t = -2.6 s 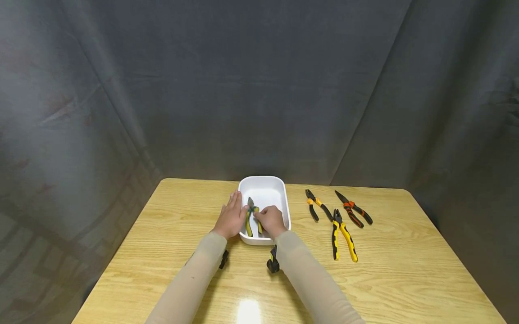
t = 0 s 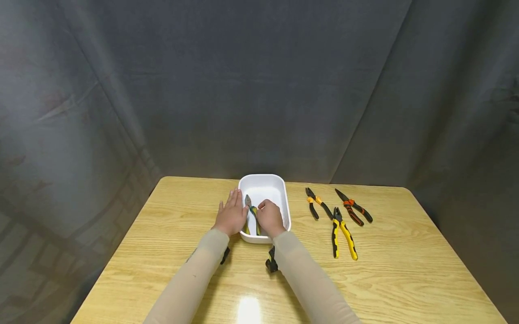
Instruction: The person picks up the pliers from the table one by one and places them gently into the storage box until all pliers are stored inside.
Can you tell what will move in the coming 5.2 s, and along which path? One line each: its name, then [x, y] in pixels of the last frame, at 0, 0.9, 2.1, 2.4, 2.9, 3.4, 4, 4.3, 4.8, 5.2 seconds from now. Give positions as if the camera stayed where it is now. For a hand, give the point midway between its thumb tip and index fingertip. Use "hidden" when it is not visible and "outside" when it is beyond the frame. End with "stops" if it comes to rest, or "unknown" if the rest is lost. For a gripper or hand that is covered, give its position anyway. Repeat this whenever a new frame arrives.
right hand: [261, 212] [263, 200] [271, 203] [281, 204] [290, 204] [293, 203] [304, 199] [307, 196] [310, 196] [313, 198]

